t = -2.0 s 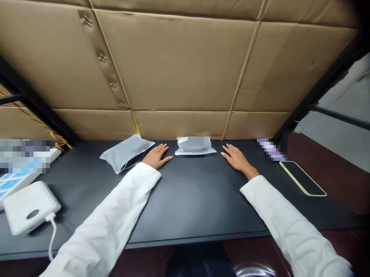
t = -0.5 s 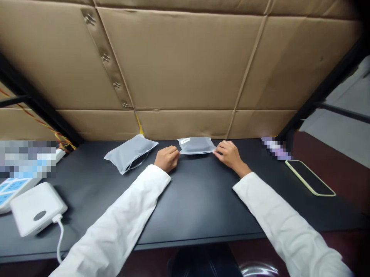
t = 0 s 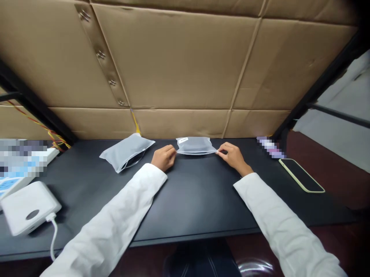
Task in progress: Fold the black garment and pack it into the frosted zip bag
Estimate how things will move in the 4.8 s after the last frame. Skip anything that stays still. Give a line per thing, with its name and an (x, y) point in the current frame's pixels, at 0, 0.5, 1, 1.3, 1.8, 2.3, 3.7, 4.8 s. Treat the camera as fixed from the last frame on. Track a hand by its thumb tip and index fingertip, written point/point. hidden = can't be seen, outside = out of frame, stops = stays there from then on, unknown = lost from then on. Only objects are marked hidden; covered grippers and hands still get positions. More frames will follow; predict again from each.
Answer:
frosted zip bag with white label: (195, 145) (195, 150) (190, 148) (190, 148) (189, 150) hidden (186, 147) (186, 147)
black garment: hidden (192, 158) (190, 156) (190, 159) (201, 161) (196, 165) (201, 166) (202, 180)
left hand: (175, 153)/(175, 155) (182, 154)/(183, 156) (184, 154)/(184, 156) (182, 154)/(184, 152) (182, 161)/(191, 153) unknown
right hand: (216, 152)/(218, 153) (204, 161)/(201, 158) (196, 157)/(191, 151) (196, 162)/(194, 159) (218, 146)/(215, 150) (216, 147)/(213, 146) (229, 169)/(228, 165) (227, 173)/(224, 171)

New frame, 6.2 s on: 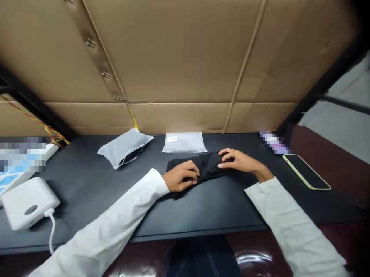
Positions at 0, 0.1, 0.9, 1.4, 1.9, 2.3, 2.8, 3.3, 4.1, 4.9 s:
black garment: (202, 168) (203, 169) (207, 185) (206, 186) (207, 188) (209, 186) (207, 189) (209, 190) (207, 199) (209, 178)
left hand: (197, 181)/(197, 184) (198, 181)/(197, 184) (180, 201)/(195, 188) (183, 191)/(196, 188) (185, 191)/(201, 189) (194, 192)/(203, 193) (193, 197)/(206, 187) (195, 198)/(211, 179) (196, 196)/(209, 186) (202, 176)/(199, 180)
right hand: (220, 165)/(222, 166) (221, 169)/(224, 169) (227, 156)/(233, 150) (218, 159)/(215, 152) (214, 168)/(206, 162) (215, 168)/(209, 148) (215, 160)/(208, 151) (216, 163)/(210, 151) (215, 172)/(210, 173) (219, 166)/(206, 164)

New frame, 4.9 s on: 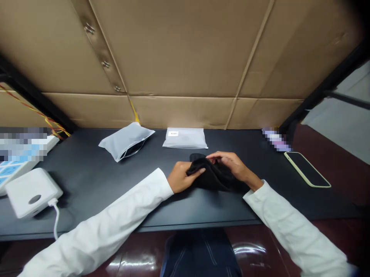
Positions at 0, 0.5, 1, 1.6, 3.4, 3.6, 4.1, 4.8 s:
frosted zip bag with white label: (185, 138) (185, 138) (185, 138) (185, 137) (202, 141) (201, 141) (197, 144) (196, 141)
black garment: (210, 174) (201, 171) (200, 175) (203, 172) hidden hidden (195, 153) hidden
left hand: (204, 171)/(200, 175) (198, 160)/(196, 151) (197, 160)/(192, 162) (191, 154)/(189, 147) (197, 155)/(211, 152) (187, 150)/(200, 144) (176, 150)/(186, 139) (192, 158)/(198, 156)
right hand: (221, 162)/(208, 160) (207, 168)/(207, 154) (209, 164)/(208, 163) (203, 168)/(200, 163) (203, 149)/(202, 151) (203, 153)/(197, 150) (204, 158)/(205, 142) (203, 164)/(200, 158)

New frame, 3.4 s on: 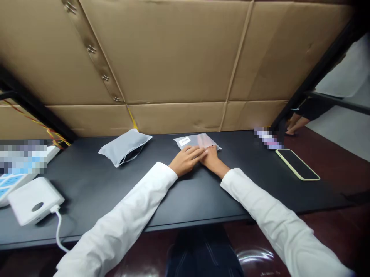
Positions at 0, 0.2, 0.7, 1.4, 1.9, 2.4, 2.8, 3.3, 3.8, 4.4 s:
left hand: (192, 157)/(206, 152) (183, 153)/(195, 146) (173, 153)/(182, 142) (189, 160)/(194, 157) (189, 159)/(193, 158) (188, 158)/(190, 157) (186, 153)/(191, 150) (186, 162)/(198, 158) (193, 159)/(195, 161) (181, 155)/(186, 149)
right hand: (199, 150)/(198, 153) (199, 154)/(193, 152) (200, 159)/(199, 144) (199, 164)/(196, 159) (204, 164)/(200, 156) (202, 163)/(198, 158) (205, 161)/(201, 161) (207, 162)/(201, 162) (202, 162)/(197, 160) (206, 159)/(200, 159)

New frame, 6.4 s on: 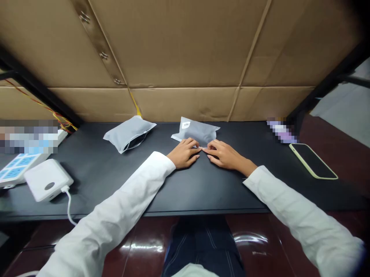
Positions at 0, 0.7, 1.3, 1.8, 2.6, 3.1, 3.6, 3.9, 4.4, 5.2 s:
left hand: (200, 156)/(204, 151) (191, 153)/(192, 144) (190, 154)/(189, 143) (187, 151)/(186, 145) (192, 158)/(193, 146) (194, 155)/(194, 147) (198, 145)/(198, 146) (198, 146)/(199, 149) (199, 147)/(202, 149) (204, 150)/(206, 147)
right hand: (209, 156)/(202, 152) (210, 154)/(203, 152) (210, 155)/(204, 153) (210, 154)/(203, 152) (214, 153)/(209, 150) (213, 152)/(214, 154) (209, 145)/(211, 147) (207, 150)/(207, 148) stops

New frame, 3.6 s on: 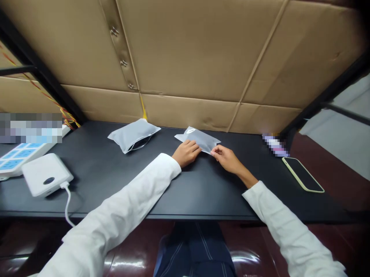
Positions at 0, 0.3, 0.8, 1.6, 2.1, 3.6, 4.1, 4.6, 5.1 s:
frosted zip bag with white label: (199, 140) (200, 142) (197, 140) (195, 140) (195, 141) (201, 138) (204, 140) (208, 144) (208, 145)
left hand: (201, 151)/(200, 153) (200, 152)/(201, 155) (201, 154)/(203, 156) (206, 156)/(208, 154) (207, 153)/(207, 154) (177, 144)/(175, 137) (190, 148)/(192, 148) (208, 161)/(205, 164) (207, 163)/(205, 166)
right hand: (211, 152)/(212, 155) (209, 156)/(209, 155) (207, 154)/(205, 154) (210, 154)/(207, 156) (208, 153)/(208, 156) (238, 146)/(236, 140) (226, 152)/(230, 137) (212, 162)/(207, 160) (214, 165)/(209, 165)

